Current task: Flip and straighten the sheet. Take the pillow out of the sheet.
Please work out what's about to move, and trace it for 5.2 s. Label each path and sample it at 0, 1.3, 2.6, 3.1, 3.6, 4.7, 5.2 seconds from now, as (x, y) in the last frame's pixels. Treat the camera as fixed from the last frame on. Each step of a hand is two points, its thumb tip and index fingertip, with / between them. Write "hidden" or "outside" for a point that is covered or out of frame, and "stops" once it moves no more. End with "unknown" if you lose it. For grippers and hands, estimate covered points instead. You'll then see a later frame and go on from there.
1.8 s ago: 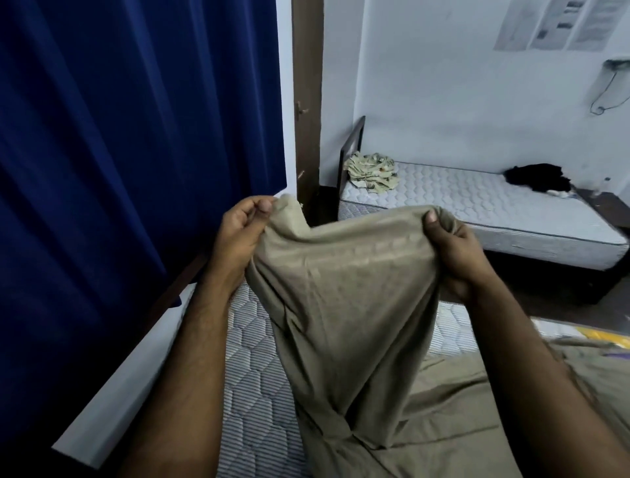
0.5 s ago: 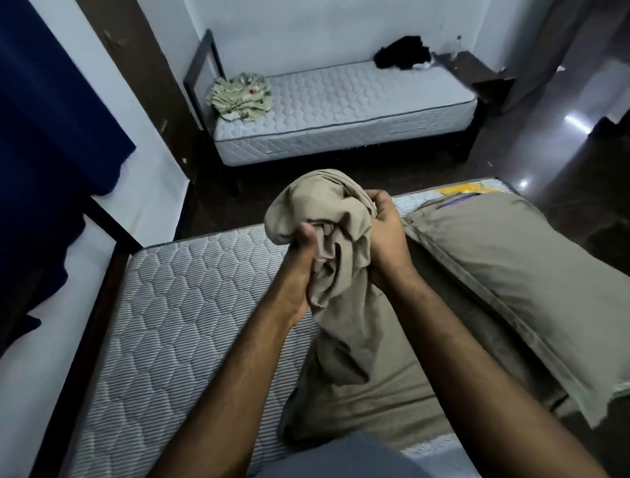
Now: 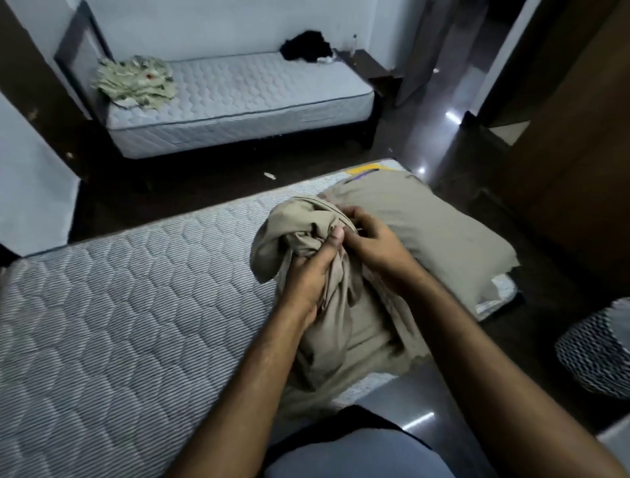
khaki bed sheet: (340, 315) (418, 260) (385, 293) (438, 202) (402, 281) (247, 314) (220, 307)
pair of khaki pillows: (433, 237) (413, 222) (383, 237) (351, 219) (216, 273) (63, 409) (42, 393)
left hand: (341, 229)/(336, 224) (473, 244)/(461, 250) (428, 270)/(407, 281) (376, 275)/(364, 274) (296, 307)/(282, 316) (146, 317)/(141, 330) (97, 307)/(86, 318)
right hand: (336, 226)/(330, 216) (484, 218)/(490, 229) (446, 242)/(443, 245) (383, 214)/(381, 215) (263, 250)/(260, 244) (12, 316)/outside (65, 300)/(57, 293)

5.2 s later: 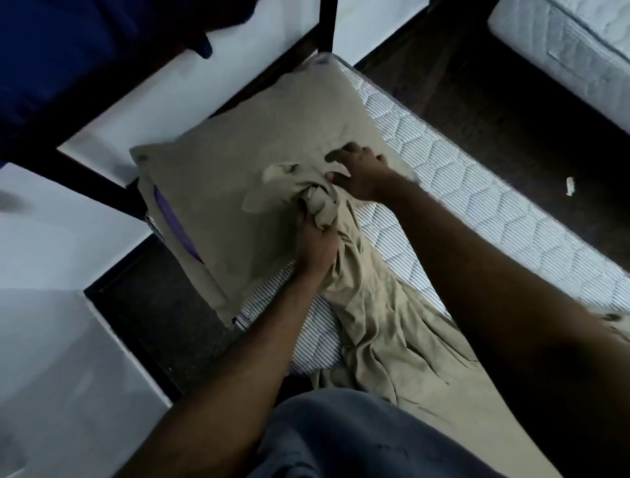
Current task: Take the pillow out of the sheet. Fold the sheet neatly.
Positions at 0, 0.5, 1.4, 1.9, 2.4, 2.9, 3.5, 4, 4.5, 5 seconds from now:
khaki bed sheet: (404, 345) (407, 374) outside outside outside outside outside outside outside outside
left hand: (336, 211)/(320, 201) (395, 233)/(384, 208) outside outside unknown
right hand: (328, 176)/(328, 157) (392, 201)/(374, 198) outside outside unknown

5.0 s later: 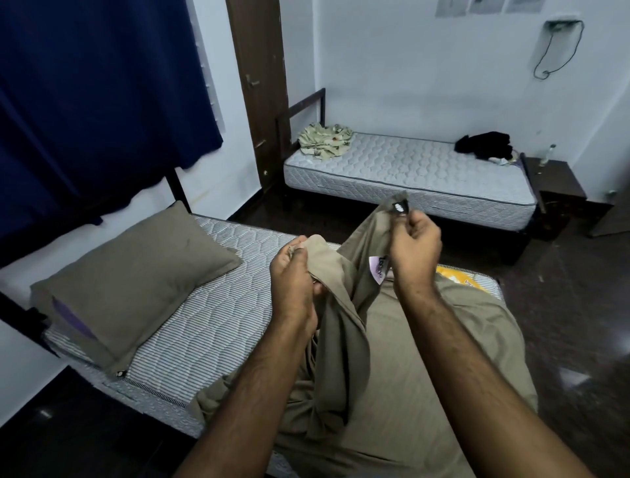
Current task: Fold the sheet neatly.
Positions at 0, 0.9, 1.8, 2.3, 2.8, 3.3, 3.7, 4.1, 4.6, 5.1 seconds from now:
khaki bed sheet: (369, 375) (368, 389) (362, 361) (355, 359) (345, 332) (348, 325) (327, 309) (336, 285) (333, 285) (384, 291)
left hand: (303, 251)/(309, 239) (311, 241)/(326, 237) (350, 228)/(339, 238) (368, 229)/(341, 217) (265, 208)/(275, 209) (251, 206)/(244, 198) (270, 131)/(254, 135) (237, 104)/(239, 104) (335, 90)/(318, 81) (337, 84)/(341, 85)
right hand: (399, 213)/(390, 222) (325, 260)/(315, 238) (350, 216)/(333, 228) (351, 219)/(343, 235) (362, 185)/(344, 211) (395, 193)/(378, 184) (365, 178)/(357, 189) (396, 154)/(385, 165) (414, 172)/(420, 174) (451, 158)/(437, 160)

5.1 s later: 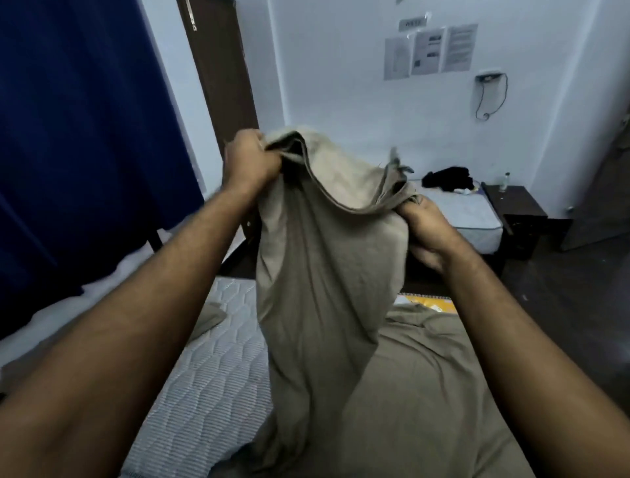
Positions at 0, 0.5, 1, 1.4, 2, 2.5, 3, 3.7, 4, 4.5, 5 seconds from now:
khaki bed sheet: (340, 330) (418, 370) (468, 416) (554, 455) (567, 377) outside outside outside outside outside outside
left hand: (274, 157)/(279, 157) (378, 284)/(355, 241) (428, 299)/(430, 282) (544, 342)/(538, 329) (572, 396)/(527, 360) outside/(613, 401) outside outside outside outside outside
right hand: (379, 206)/(371, 208) (437, 272)/(422, 259) (531, 320)/(505, 312) outside/(591, 375) (567, 336)/(554, 322) outside/(621, 361) outside outside outside outside outside

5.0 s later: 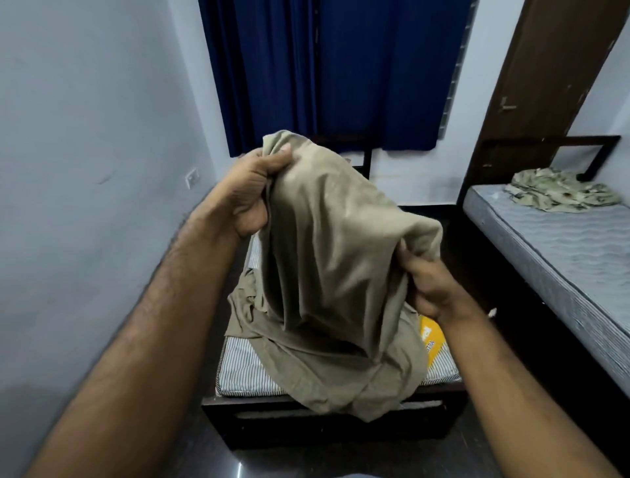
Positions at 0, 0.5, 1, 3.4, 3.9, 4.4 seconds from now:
khaki bed sheet: (335, 276) (338, 292) (362, 320) (603, 367) outside outside
left hand: (291, 154)/(299, 156) (270, 171)/(289, 183) (352, 290)/(364, 290) outside unknown
right hand: (390, 242)/(373, 235) (412, 230)/(390, 232) (415, 220)/(392, 236) outside unknown

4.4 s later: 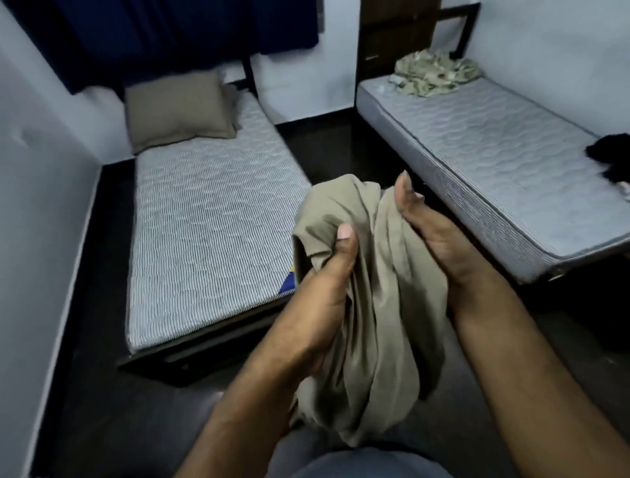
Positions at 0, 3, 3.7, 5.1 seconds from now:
khaki bed sheet: (374, 306) hidden (373, 262) (392, 250)

